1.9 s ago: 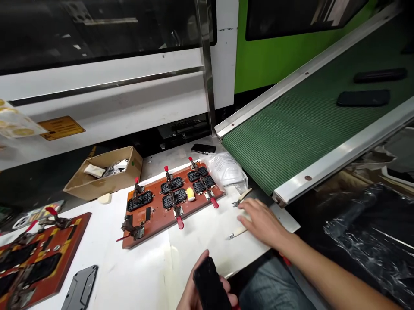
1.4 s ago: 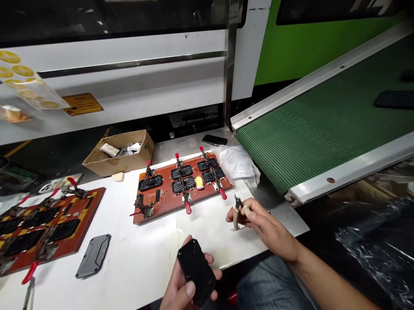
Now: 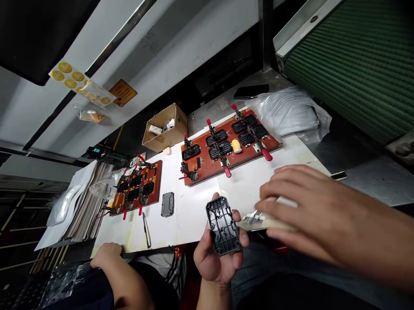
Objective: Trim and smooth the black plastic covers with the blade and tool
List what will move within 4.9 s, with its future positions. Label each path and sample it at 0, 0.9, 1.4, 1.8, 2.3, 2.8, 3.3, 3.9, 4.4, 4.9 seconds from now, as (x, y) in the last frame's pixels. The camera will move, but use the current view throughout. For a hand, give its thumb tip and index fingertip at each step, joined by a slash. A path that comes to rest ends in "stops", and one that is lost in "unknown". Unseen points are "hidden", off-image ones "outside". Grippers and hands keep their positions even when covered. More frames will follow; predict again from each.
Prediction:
black plastic cover: (223, 226) (198, 203) (96, 112) (185, 174) (259, 228) (262, 226) (265, 227) (282, 245) (270, 213) (265, 226)
cream-handled cutting pliers: (265, 219) (307, 156) stops
cream-handled craft knife: (335, 177) hidden hidden hidden (281, 246) (280, 241) (283, 241) (305, 213) (314, 223) (290, 231)
left hand: (211, 226)/(217, 198) (211, 208)/(181, 185) (114, 111)/(80, 98) (178, 173)/(191, 164) (274, 244)/(261, 210) (277, 243)/(264, 209) (278, 243)/(266, 209) (298, 269)/(285, 222) (266, 220)/(241, 193) (270, 243)/(266, 208)

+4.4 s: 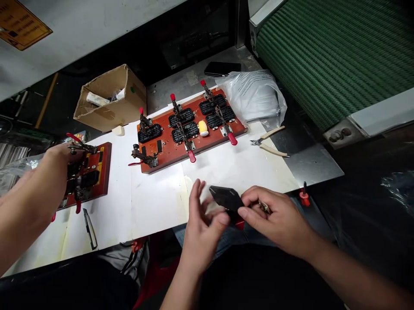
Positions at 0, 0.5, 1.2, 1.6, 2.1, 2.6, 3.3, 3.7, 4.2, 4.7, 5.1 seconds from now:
black plastic cover: (228, 201) (223, 214) (237, 228) (217, 208) (201, 197) (204, 195) stops
cream-handled craft knife: (264, 207) (242, 219) (248, 181) (239, 176) (234, 176) stops
yellow smoothing tool: (202, 128) (202, 128) (202, 128) (202, 128) (198, 131) (214, 196) (215, 199) (215, 200) (208, 185) (209, 181) (208, 180)
left hand: (223, 209)/(202, 181) (226, 228)/(224, 196) (236, 246)/(242, 208) (225, 218)/(212, 192) (207, 208)/(191, 183) (217, 209)/(196, 181) (216, 209)/(201, 184) stops
right hand: (239, 211)/(242, 212) (249, 220)/(229, 210) (251, 183)/(242, 178) (241, 176)/(238, 174) (195, 129)/(198, 122) (218, 201)/(206, 195) (219, 198)/(206, 198) (215, 196)/(205, 197) (207, 189)/(204, 187) (205, 186)/(206, 183) (205, 186)/(206, 184)

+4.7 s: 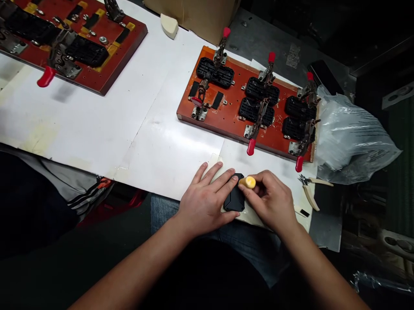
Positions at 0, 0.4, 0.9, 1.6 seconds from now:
yellow smoothing tool: (249, 183) (249, 181) (253, 195) (249, 209)
right hand: (243, 185)/(249, 185) (243, 186)/(248, 186) (249, 196)/(249, 192) (252, 206)/(245, 203)

